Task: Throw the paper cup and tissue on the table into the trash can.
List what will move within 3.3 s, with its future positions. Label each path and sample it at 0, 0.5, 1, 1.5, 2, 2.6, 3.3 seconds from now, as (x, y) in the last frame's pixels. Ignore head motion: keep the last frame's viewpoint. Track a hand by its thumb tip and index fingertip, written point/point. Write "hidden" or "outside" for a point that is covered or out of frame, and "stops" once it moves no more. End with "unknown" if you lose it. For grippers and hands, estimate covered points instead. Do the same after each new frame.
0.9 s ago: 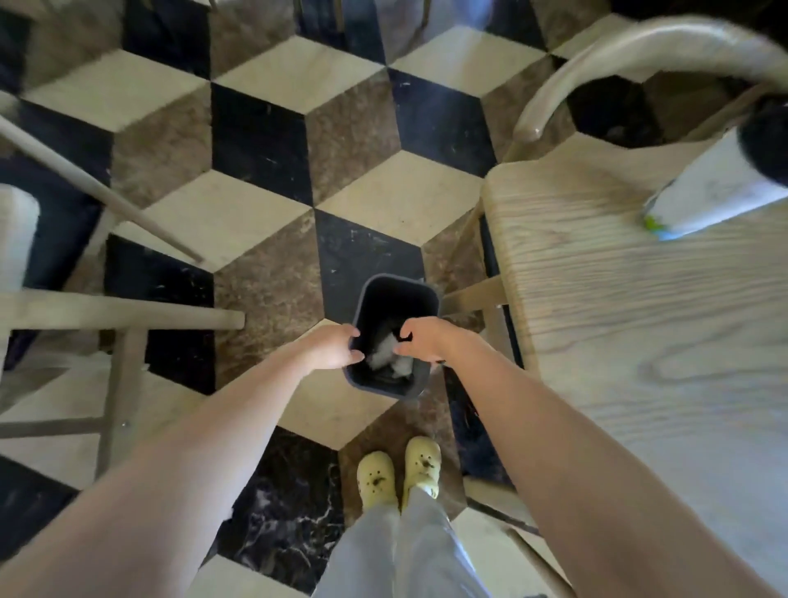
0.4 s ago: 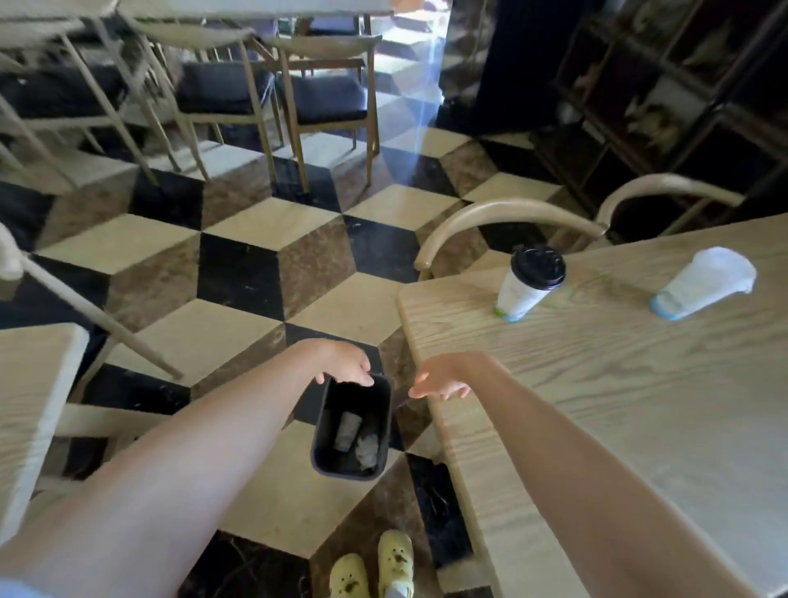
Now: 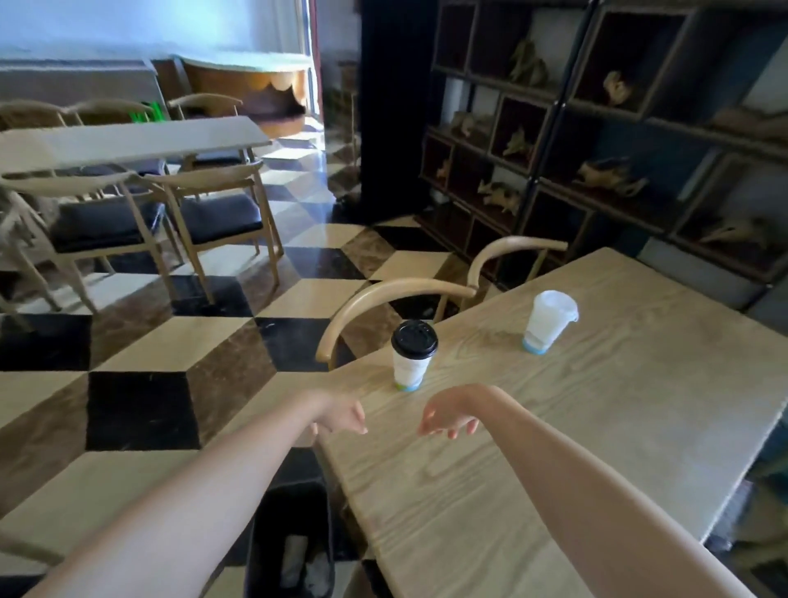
white paper cup with black lid: (412, 355) (413, 359) (436, 358) (435, 357) (412, 366) (222, 454) (263, 564)
translucent white cup with blue base: (548, 322) (548, 322) (544, 320) (541, 322) (486, 332) (276, 385) (293, 539)
left hand: (369, 426)/(363, 420) (441, 339)/(426, 313) (455, 350)/(451, 317) (454, 356)/(450, 322) (427, 364)/(421, 325) (223, 455)/(197, 417) (257, 560)/(233, 531)
right hand: (419, 428)/(427, 427) (524, 338)/(522, 338) (541, 315)/(551, 292) (537, 316)/(556, 292) (483, 326)/(494, 293) (262, 397)/(262, 354) (282, 553)/(293, 507)

